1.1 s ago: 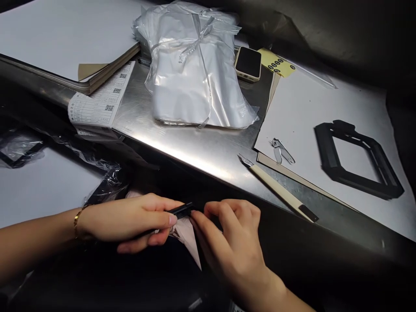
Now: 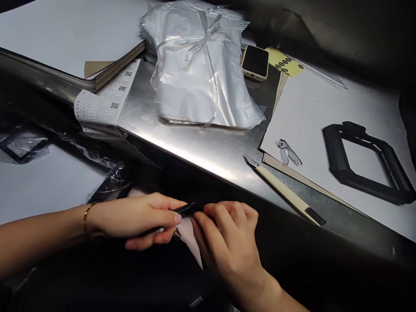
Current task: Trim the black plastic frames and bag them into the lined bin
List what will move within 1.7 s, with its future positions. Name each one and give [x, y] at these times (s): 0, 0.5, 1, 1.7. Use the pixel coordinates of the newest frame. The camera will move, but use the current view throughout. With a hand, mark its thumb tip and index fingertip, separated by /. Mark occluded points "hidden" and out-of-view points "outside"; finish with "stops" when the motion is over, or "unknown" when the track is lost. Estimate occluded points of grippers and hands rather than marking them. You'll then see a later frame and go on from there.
black plastic frame: [191, 211] [191, 210] [199, 222] [191, 209]
right hand: [199, 216]/[196, 216] [195, 214]/[195, 220] [222, 232]/[221, 238] [198, 216]/[196, 223]

